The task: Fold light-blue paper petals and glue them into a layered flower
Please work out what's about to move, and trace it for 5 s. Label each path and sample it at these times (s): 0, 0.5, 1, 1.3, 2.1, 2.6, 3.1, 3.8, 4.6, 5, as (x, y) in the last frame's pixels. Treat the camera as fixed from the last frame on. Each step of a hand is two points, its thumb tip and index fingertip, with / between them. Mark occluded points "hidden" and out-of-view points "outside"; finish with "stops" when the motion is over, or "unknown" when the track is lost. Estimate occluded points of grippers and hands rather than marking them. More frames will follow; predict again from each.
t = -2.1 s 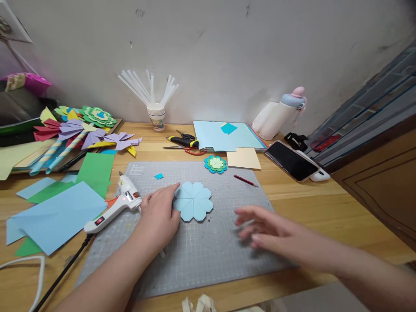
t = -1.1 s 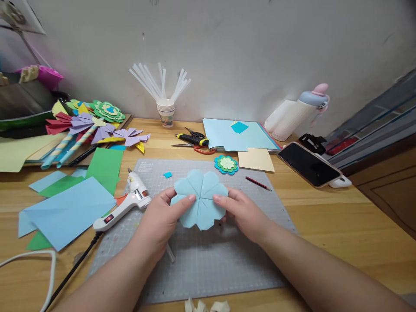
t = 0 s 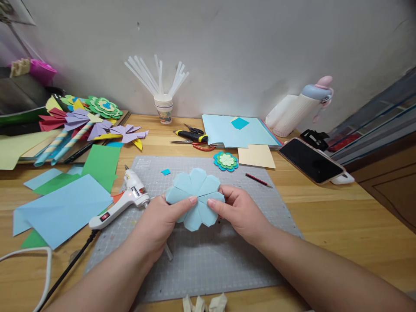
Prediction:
light-blue paper flower: (196, 198) (199, 199) (197, 202) (204, 206) (200, 196) stops
layered teal and green paper flower: (226, 161) (226, 161) (226, 161) (226, 161) (224, 160) (224, 160) (232, 176) stops
white hot glue gun: (127, 198) (127, 198) (127, 198) (127, 198) (127, 198) (130, 196) (145, 200) (169, 206) stops
left hand: (200, 196)/(199, 199) (205, 198)/(202, 203) (202, 198)/(198, 202) (203, 198)/(195, 194) (156, 184)/(154, 168) (131, 212)/(118, 196) unknown
right hand: (206, 201)/(209, 206) (212, 191)/(206, 196) (209, 197)/(208, 199) (213, 190)/(215, 180) (221, 166)/(225, 149) (226, 164)/(230, 137) (239, 178)/(239, 157) (237, 174)/(237, 161) stops

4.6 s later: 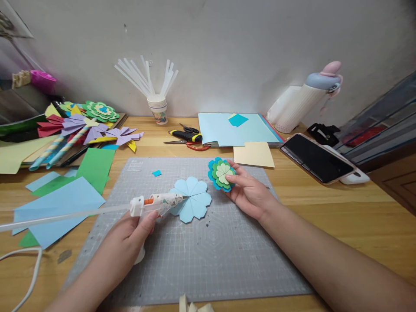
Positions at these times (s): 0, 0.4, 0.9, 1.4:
left hand: (157, 211)/(147, 239) (157, 210)/(154, 234) (156, 211)/(151, 237) (158, 211)/(150, 237)

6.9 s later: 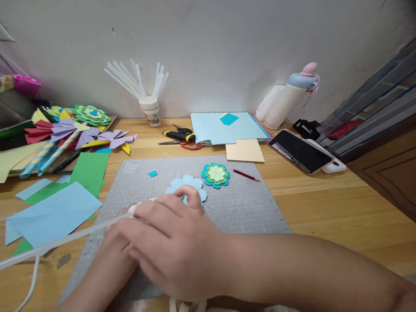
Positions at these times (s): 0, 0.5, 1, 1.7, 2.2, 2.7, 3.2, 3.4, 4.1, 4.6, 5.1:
layered teal and green paper flower: (215, 174) (215, 174) (215, 174) (215, 175) (216, 174) (195, 206) (185, 228) stops
white hot glue gun: hidden hidden (156, 195) (96, 190) (104, 193) stops
right hand: (141, 245)/(123, 227) (216, 203)/(202, 206) (218, 208)/(202, 208) (219, 174)/(219, 160) (217, 178)/(215, 152) (207, 210)/(217, 169) (216, 227)/(215, 232) (216, 225)/(213, 231) (215, 226)/(216, 233) (218, 221)/(215, 228) (218, 221)/(214, 229)

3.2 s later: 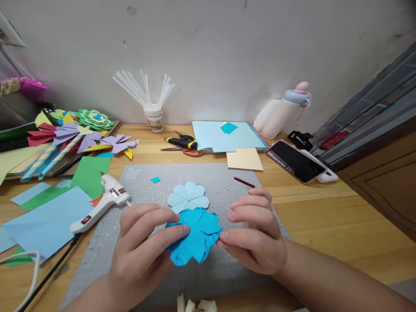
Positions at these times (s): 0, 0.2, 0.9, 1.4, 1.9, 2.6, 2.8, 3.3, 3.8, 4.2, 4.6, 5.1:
layered teal and green paper flower: (194, 235) (193, 235) (193, 234) (192, 234) (192, 235) (191, 239) (191, 242) (191, 243) (191, 242) (191, 241) (193, 231) (182, 215)
left hand: (173, 235)/(185, 230) (171, 235)/(184, 230) (173, 237)/(186, 230) (172, 238)/(184, 229) (170, 236)/(185, 229) (177, 242)/(185, 235) (174, 246)/(185, 239) (170, 244)/(186, 239) (169, 244)/(185, 238) (174, 245)/(186, 237) (181, 228)/(190, 231) (183, 211)/(184, 208)
right hand: (227, 234)/(225, 239) (226, 232)/(223, 237) (224, 233)/(224, 240) (226, 227)/(224, 235) (226, 228)/(222, 236) (219, 236)/(222, 235) (218, 241)/(218, 239) (221, 239)/(219, 244) (225, 240)/(225, 247) (221, 238)/(220, 247) (219, 225)/(217, 230) (205, 227)/(209, 196)

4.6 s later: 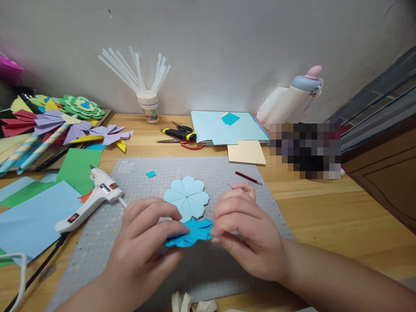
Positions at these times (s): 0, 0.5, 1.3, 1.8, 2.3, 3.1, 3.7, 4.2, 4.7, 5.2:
layered teal and green paper flower: (190, 233) (177, 215) (176, 212) (177, 211) (177, 205) (185, 197) (189, 197) (185, 195) (189, 196) (189, 195)
left hand: (177, 230)/(186, 234) (179, 211)/(181, 207) (176, 209)/(180, 205) (176, 211)/(176, 200) (175, 203)/(166, 184) (186, 221)/(168, 178) (191, 212)/(188, 168) (188, 206)/(182, 164) (194, 207)/(187, 169) (196, 207)/(186, 170)
right hand: (220, 227)/(217, 235) (204, 229)/(208, 195) (177, 226)/(180, 192) (175, 232)/(181, 191) (188, 202)/(192, 178) (190, 188)/(196, 174) (192, 193)/(196, 177) (206, 168)/(208, 163) (205, 172)/(206, 165) (203, 175)/(203, 168)

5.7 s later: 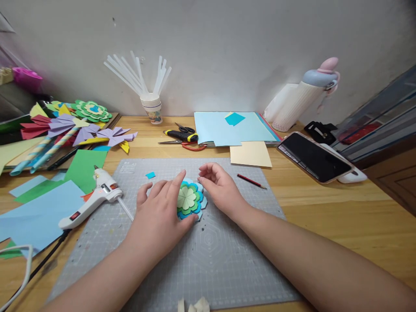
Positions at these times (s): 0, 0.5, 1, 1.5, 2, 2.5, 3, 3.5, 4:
left hand: (192, 211)/(185, 174) (189, 212)/(187, 175) (182, 211)/(169, 169) (173, 222)/(166, 185) (172, 221)/(169, 193) stops
right hand: (200, 178)/(200, 172) (200, 179)/(200, 172) (197, 185)/(191, 182) (187, 213)/(185, 202) (191, 208)/(185, 202) (190, 208)/(184, 204) (189, 208)/(183, 204) (185, 211)/(182, 206) (184, 203)/(187, 209)

